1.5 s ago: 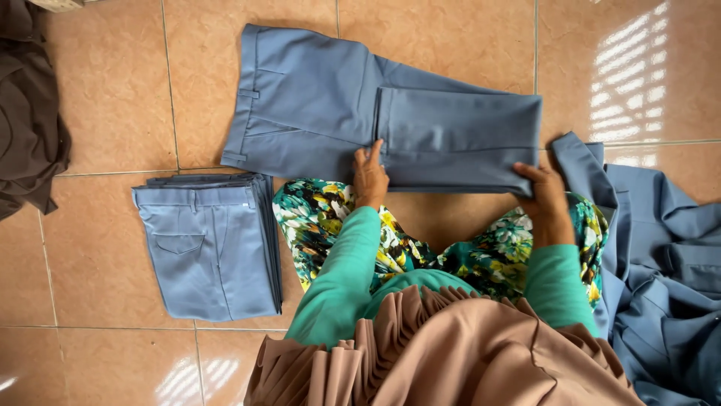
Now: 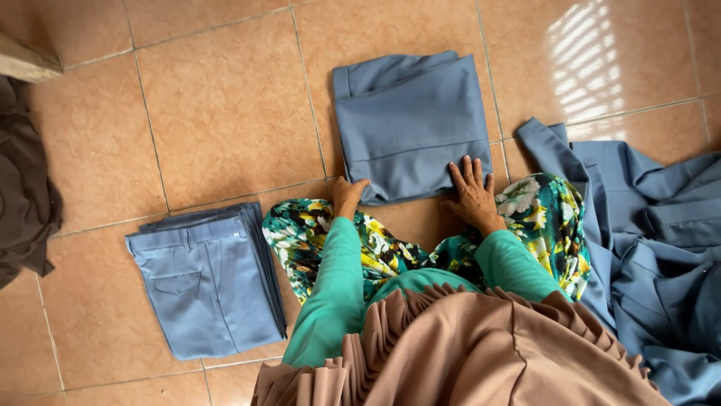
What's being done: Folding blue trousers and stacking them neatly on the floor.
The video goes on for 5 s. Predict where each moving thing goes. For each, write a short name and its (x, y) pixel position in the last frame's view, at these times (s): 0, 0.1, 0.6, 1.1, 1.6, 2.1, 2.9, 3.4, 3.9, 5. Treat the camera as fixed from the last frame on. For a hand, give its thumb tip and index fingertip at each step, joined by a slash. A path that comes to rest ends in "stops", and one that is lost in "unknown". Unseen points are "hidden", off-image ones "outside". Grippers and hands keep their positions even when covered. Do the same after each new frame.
blue trousers: (412, 127) (411, 129) (347, 126) (413, 122) (427, 125) (430, 118) (423, 117) (418, 125) (413, 129) (418, 133)
left hand: (372, 182)/(346, 177) (376, 179)/(350, 179) (386, 133)/(368, 116) (349, 161)/(341, 150) (360, 148)/(355, 154) (364, 103)/(364, 104) (372, 154)/(362, 166) (364, 173)/(359, 184) (353, 156)/(342, 164) (414, 205)/(412, 220)
right hand: (442, 205)/(450, 164) (442, 206)/(451, 163) (417, 194)/(417, 194) (450, 194)/(465, 173) (441, 186)/(448, 175) (397, 198)/(404, 200) (423, 185)/(419, 169) (483, 171)/(491, 172) (472, 155)/(480, 153) (454, 199)/(461, 200)

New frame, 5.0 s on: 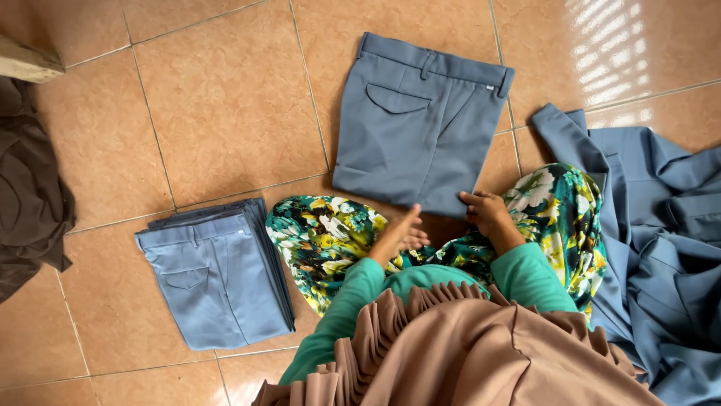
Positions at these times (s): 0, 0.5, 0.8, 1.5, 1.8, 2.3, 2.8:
blue trousers: (419, 124) (408, 141) (389, 161) (181, 284) (217, 267) (214, 274) (202, 284)
left hand: (415, 201)/(414, 214) (409, 196)/(396, 199) (374, 204)/(376, 189) (223, 340)/(214, 333) (257, 325)/(250, 327) (239, 332)/(215, 346) (240, 233)/(207, 232)
right hand: (457, 192)/(465, 192) (470, 151)/(458, 160) (479, 121)/(481, 114) (216, 224)/(220, 190) (245, 230)/(251, 194) (254, 205)/(242, 172) (248, 222)/(225, 202)

